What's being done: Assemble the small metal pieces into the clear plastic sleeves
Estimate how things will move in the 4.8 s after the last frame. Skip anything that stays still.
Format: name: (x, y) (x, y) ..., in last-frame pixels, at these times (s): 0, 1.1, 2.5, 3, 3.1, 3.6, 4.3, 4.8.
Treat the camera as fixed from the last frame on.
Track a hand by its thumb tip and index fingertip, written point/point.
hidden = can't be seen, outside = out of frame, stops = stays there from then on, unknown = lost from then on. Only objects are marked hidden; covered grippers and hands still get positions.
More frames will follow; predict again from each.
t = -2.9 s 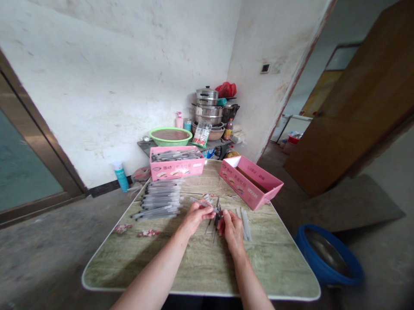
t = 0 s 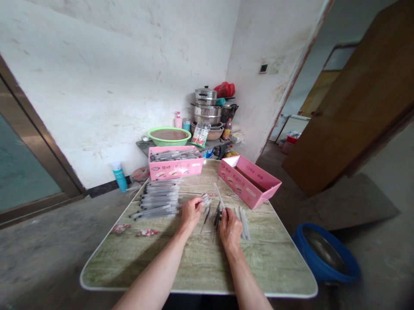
translucent pen barrel: (220, 198) (202, 205) (204, 205) (205, 206) (206, 206) (188, 198) (168, 188) hidden
left hand: (204, 202)/(206, 203) (193, 192)/(191, 191) (196, 193)/(196, 189) (197, 193)/(198, 189) (198, 194)/(199, 189) (181, 187)/(179, 180) (171, 194)/(180, 189) (211, 208)/(216, 207)
right hand: (225, 210)/(221, 214) (215, 218)/(211, 218) (214, 216)/(212, 226) (217, 214)/(215, 225) (217, 213)/(215, 223) (220, 214)/(218, 225) (227, 213)/(224, 223) (241, 212)/(234, 211)

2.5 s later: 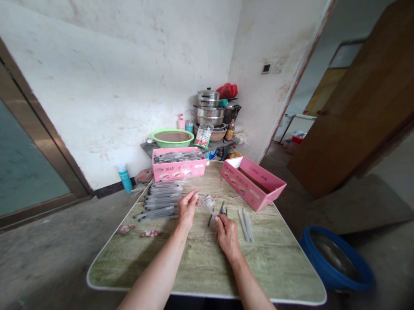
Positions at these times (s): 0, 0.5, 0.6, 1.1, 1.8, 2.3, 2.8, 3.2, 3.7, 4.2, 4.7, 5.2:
translucent pen barrel: (206, 207) (208, 207) (209, 208) (191, 199) (171, 189) hidden hidden hidden hidden hidden hidden hidden
translucent pen barrel: (243, 225) (243, 225) (243, 225) (243, 225) (243, 225) (243, 225) (243, 225) (243, 225) (243, 225) (238, 221) (232, 219) (235, 213)
thin black ink refill: hidden hidden hidden hidden hidden (209, 222) (209, 222) (209, 222) (209, 222) (209, 222) (209, 222) (213, 231)
left hand: (199, 194)/(199, 190) (199, 195)/(201, 191) (201, 195)/(202, 190) (184, 188)/(181, 181) (174, 195)/(183, 190) (213, 209)/(219, 208) (207, 209)/(213, 209) (212, 209)/(215, 209) (214, 205)/(213, 210) (208, 201)/(207, 205) (208, 201)/(207, 204) (220, 219)/(222, 225)
right hand: (217, 217)/(215, 227) (220, 216)/(218, 226) (220, 215)/(218, 225) (223, 216)/(221, 227) (230, 214)/(227, 225) (244, 214)/(237, 213) (229, 222)/(230, 225) (232, 222)/(232, 225) (224, 216)/(224, 219) (240, 222)/(241, 227) (233, 220)/(235, 224) (239, 210)/(237, 219)

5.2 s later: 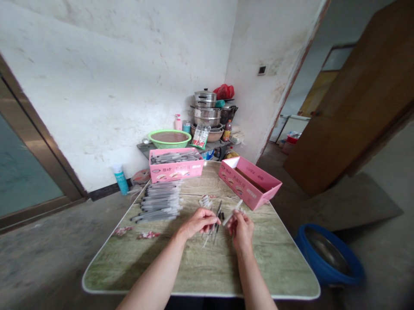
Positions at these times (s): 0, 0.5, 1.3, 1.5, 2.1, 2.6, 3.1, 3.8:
translucent pen barrel: (233, 213) (237, 212) (219, 219) (208, 214) (193, 202) (199, 202) (200, 203) (206, 205)
left hand: (218, 219)/(220, 225) (220, 227)/(222, 233) (219, 220)/(222, 227) (210, 207)/(212, 210) (194, 199)/(196, 197) (201, 200)/(202, 198) (203, 200)/(205, 199) (212, 207)/(213, 205)
right hand: (237, 210)/(235, 218) (241, 210)/(239, 215) (225, 210)/(226, 222) (229, 209)/(225, 215) (232, 211)/(228, 218) (226, 217)/(226, 218) (225, 215)/(223, 215) (219, 217)/(216, 214)

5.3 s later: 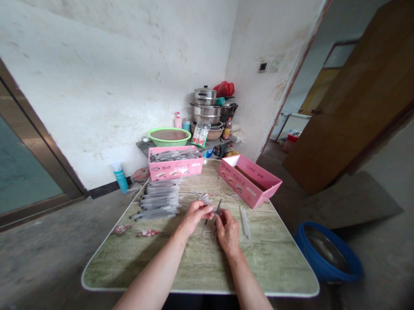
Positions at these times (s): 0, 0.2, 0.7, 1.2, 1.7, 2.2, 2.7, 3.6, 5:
translucent pen barrel: (206, 203) (206, 203) (206, 203) (206, 203) (206, 203) (207, 203) (222, 196) (214, 200) (202, 208)
left hand: (214, 207)/(214, 207) (214, 207)/(214, 207) (213, 207)/(214, 207) (213, 207)/(214, 208) (213, 207)/(214, 208) (214, 207)/(216, 210) (214, 211)/(216, 211) (195, 193)/(195, 190) (194, 193)/(193, 191)
right hand: (217, 215)/(216, 213) (219, 214)/(215, 217) (218, 214)/(215, 213) (217, 215)/(215, 215) (218, 214)/(214, 219) (217, 214)/(214, 217) (227, 211)/(224, 214) (221, 213)/(218, 218) (213, 219)/(212, 227)

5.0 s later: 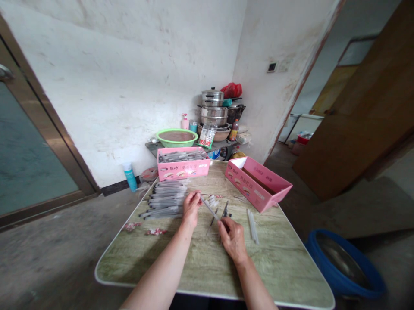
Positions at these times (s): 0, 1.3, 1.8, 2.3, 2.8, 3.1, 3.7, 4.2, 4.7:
right hand: (220, 222)/(219, 230) (223, 215)/(221, 224) (226, 212)/(221, 225) (224, 214)/(221, 223) (225, 214)/(222, 226) (225, 214)/(220, 225) (220, 217)/(218, 227) (223, 214)/(218, 225) (221, 217)/(222, 224)

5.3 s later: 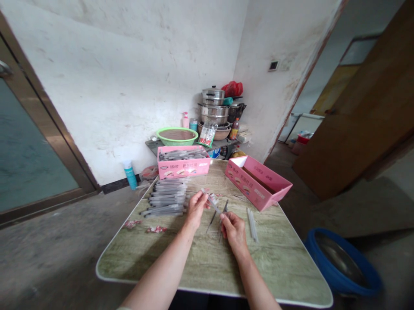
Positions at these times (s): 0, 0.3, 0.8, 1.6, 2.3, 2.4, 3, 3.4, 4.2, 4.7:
translucent pen barrel: (212, 203) (195, 194) (172, 186) hidden hidden hidden hidden hidden hidden hidden
translucent pen barrel: (252, 224) (252, 224) (252, 224) (252, 224) (252, 224) (253, 220) (255, 218) (255, 214) (245, 213) (224, 215)
thin black ink refill: (212, 221) (212, 221) (212, 221) (212, 221) (213, 216) (214, 212) (214, 207) (219, 212) (227, 214) hidden
left hand: (208, 194)/(209, 190) (197, 185)/(195, 179) (177, 190)/(182, 187) (214, 209)/(218, 208) (216, 213)/(217, 215) (217, 211)/(218, 212) (216, 210)/(219, 206) (222, 215)/(224, 214) (225, 215)/(226, 217) unknown
right hand: (223, 214)/(221, 222) (225, 214)/(223, 222) (231, 213)/(228, 222) (250, 213)/(242, 214) (249, 215)/(249, 216) (255, 218)/(258, 220) (253, 220)/(254, 226) (253, 211)/(251, 218) (245, 211)/(244, 213) (224, 214)/(223, 219)

